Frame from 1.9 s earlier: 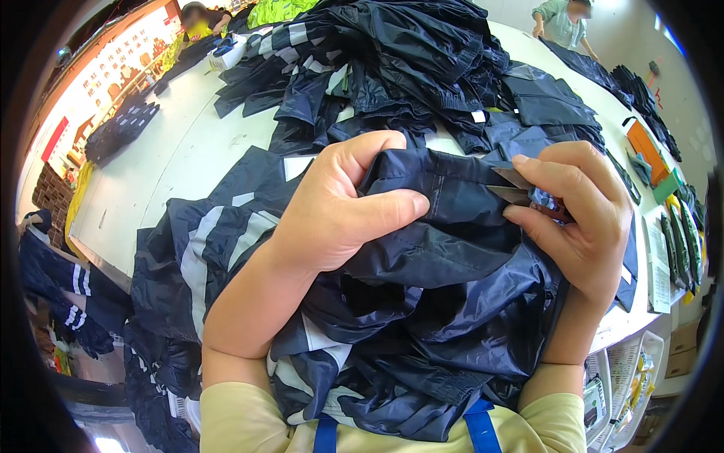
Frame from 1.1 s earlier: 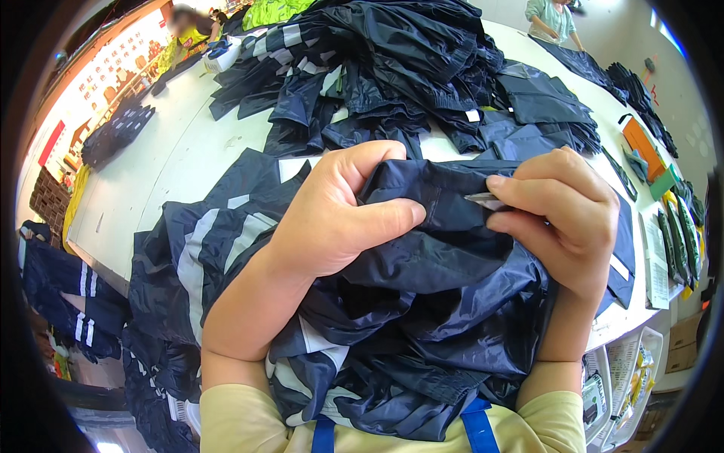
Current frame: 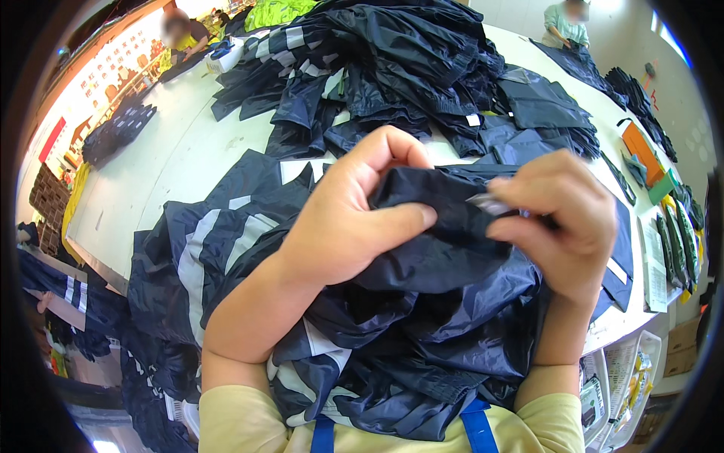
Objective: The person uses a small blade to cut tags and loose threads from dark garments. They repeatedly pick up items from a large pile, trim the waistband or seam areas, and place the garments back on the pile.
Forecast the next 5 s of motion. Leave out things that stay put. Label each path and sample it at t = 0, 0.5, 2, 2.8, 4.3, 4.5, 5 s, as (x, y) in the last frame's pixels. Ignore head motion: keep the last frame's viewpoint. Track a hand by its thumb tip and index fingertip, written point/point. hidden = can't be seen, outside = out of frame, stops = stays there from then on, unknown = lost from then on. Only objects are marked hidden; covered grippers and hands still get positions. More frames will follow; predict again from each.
small thread snips: (494, 205) (504, 183) hidden (405, 271) (436, 167) (449, 153) (473, 127)
navy pants with reflective stripes: (436, 251) (429, 235) (397, 256) (373, 289) (452, 261) stops
navy pants with reflective stripes: hidden hidden hidden hidden (370, 174) (368, 158) (401, 144)
left hand: (428, 214)/(422, 173) (360, 198)/(344, 128) (409, 370)/(420, 361) (395, 213)/(401, 155) (378, 130)/(382, 129) (372, 122)/(373, 110) (376, 157)/(371, 118)
right hand: (496, 227)/(516, 182) (490, 186)/(498, 169) (548, 152)/(531, 124) (403, 298)/(380, 251) (407, 195)/(429, 135) (415, 165)/(424, 152) (453, 141)/(458, 143)

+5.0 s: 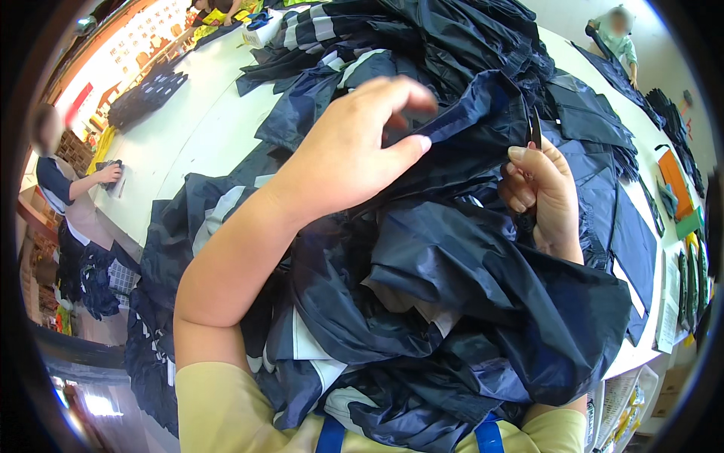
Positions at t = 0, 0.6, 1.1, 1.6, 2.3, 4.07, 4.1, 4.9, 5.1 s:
small thread snips: (535, 136) (526, 138) (519, 135) (485, 171) (468, 179) (532, 139) (538, 137) (512, 163) (494, 174)
navy pants with reflective stripes: (458, 142) (424, 153) (438, 161) (438, 166) (306, 113) (451, 135) (458, 135) (433, 155) (428, 164)
left hand: (429, 153)/(428, 108) (446, 104)/(450, 118) (469, 135)/(448, 123) (461, 139)/(450, 120) (265, 136)/(260, 117) (415, 142)/(438, 121) (410, 135)/(436, 124) (439, 123)/(446, 134) (445, 129)/(454, 141)
right hand: (512, 147)/(517, 150) (515, 147)/(508, 142) (511, 148)/(504, 134) (481, 187)/(497, 160) (449, 189)/(458, 169) (502, 146)/(502, 132) (513, 145)/(510, 126) (503, 185)/(505, 136) (495, 193)/(501, 154)

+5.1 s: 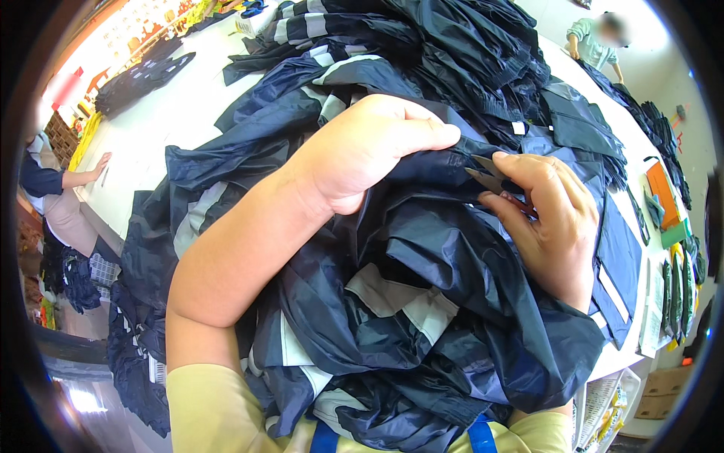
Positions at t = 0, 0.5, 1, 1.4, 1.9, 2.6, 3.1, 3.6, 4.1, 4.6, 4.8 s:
small thread snips: (496, 181) (490, 181) (513, 162) (530, 143) (527, 139) (554, 149) (577, 147) (584, 157) (584, 161) (569, 141) (567, 173)
navy pants with reflective stripes: (430, 168) (430, 174) (434, 178) (299, 115) (434, 99) (432, 120) (437, 121) (421, 121) (465, 137) (435, 151) (423, 148)
left hand: (450, 133)/(457, 146) (457, 146)/(461, 162) (455, 148)/(456, 164) (218, 164)/(213, 160) (418, 82)/(423, 80) (360, 159)/(397, 117) (349, 182)/(370, 172) (327, 151)/(320, 125) (411, 188)/(436, 146) (376, 219)/(381, 247) (313, 171)/(318, 192)
right hand: (495, 200)/(506, 162) (487, 202)/(499, 170) (502, 183)/(521, 152) (509, 150)/(511, 136) (508, 143)/(506, 129) (525, 151)/(516, 150) (555, 136)/(544, 129) (568, 137)/(554, 125) (565, 145)/(551, 132) (548, 132)/(537, 130) (540, 188)/(529, 179)

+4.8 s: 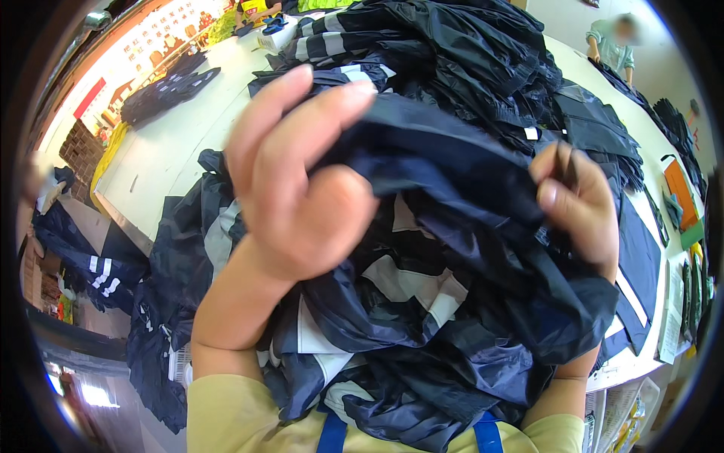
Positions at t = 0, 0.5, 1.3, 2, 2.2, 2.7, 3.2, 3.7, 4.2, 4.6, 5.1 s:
small thread snips: (565, 165) hidden hidden hidden hidden (572, 168) (518, 158) (561, 132) (529, 149) hidden hidden
navy pants with reflective stripes: (515, 283) (489, 266) (520, 218) (471, 267) (476, 294) hidden hidden hidden hidden hidden hidden
navy pants with reflective stripes: (436, 153) (321, 129) (353, 93) (361, 89) stops
navy pants with reflective stripes: hidden hidden hidden (426, 134) (426, 134) (433, 102) (420, 174) (449, 141) (449, 144) (447, 171) (437, 158)
left hand: (333, 170)/(336, 185) (187, 103)/(193, 61) (352, 92)/(357, 83) (226, 143)/(242, 110) (435, 158)/(458, 127) (364, 77)/(381, 77) (369, 174)/(371, 118) (359, 117)/(382, 90) (446, 190)/(423, 105) (403, 179)/(432, 152) (402, 169)/(407, 130)
right hand: (539, 181)/(529, 174) (672, 377)/(657, 395) (682, 198)/(680, 233) (465, 228)/(460, 219) (452, 267)/(446, 261) (510, 173)/(525, 131) (488, 159)/(505, 172) (527, 122)/(541, 153) (497, 134)/(524, 164) (479, 130)/(512, 146) (541, 128)/(539, 124)

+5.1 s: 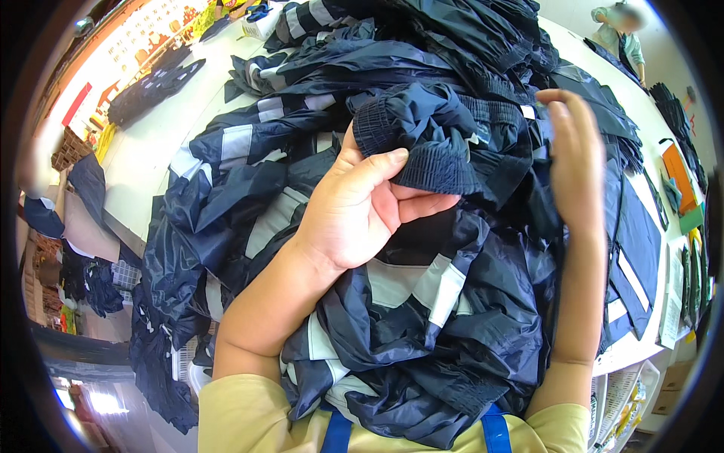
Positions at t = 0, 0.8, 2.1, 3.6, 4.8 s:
small thread snips: hidden (486, 189) (476, 190) (482, 215) (534, 163)
navy pants with reflective stripes: (436, 138) (421, 138) (421, 141) (423, 144) (426, 145)
left hand: (397, 151)/(402, 108) (425, 189)/(396, 119) (429, 201)/(393, 120) (424, 190)/(400, 125) (428, 194)/(403, 132)
right hand: (547, 107)/(543, 102) (490, 213)/(492, 168) (483, 213)/(485, 174) (492, 235)/(493, 196) (518, 182)/(520, 154)

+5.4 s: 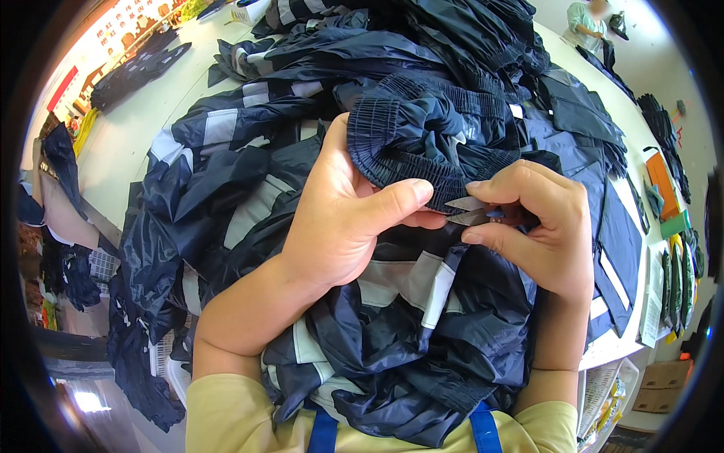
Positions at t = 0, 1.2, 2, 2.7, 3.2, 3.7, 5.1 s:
small thread snips: (477, 212) (507, 174) (477, 182) (449, 190) (469, 180) (514, 155) (508, 181)
navy pants with reflective stripes: (424, 134) (426, 133) (434, 165) (434, 163) (434, 164) (442, 167) (448, 165)
left hand: (429, 186)/(397, 119) (424, 192)/(371, 94) (394, 163)/(367, 175) (413, 165)/(386, 185) (413, 171)/(386, 189) (407, 183)/(389, 188) (408, 196)/(376, 198)
right hand: (473, 234)/(485, 196) (470, 210)/(492, 153) (517, 177)/(526, 132) (452, 219)/(470, 188) (468, 199)/(488, 171) (493, 180)/(519, 156) (501, 196)/(522, 158)

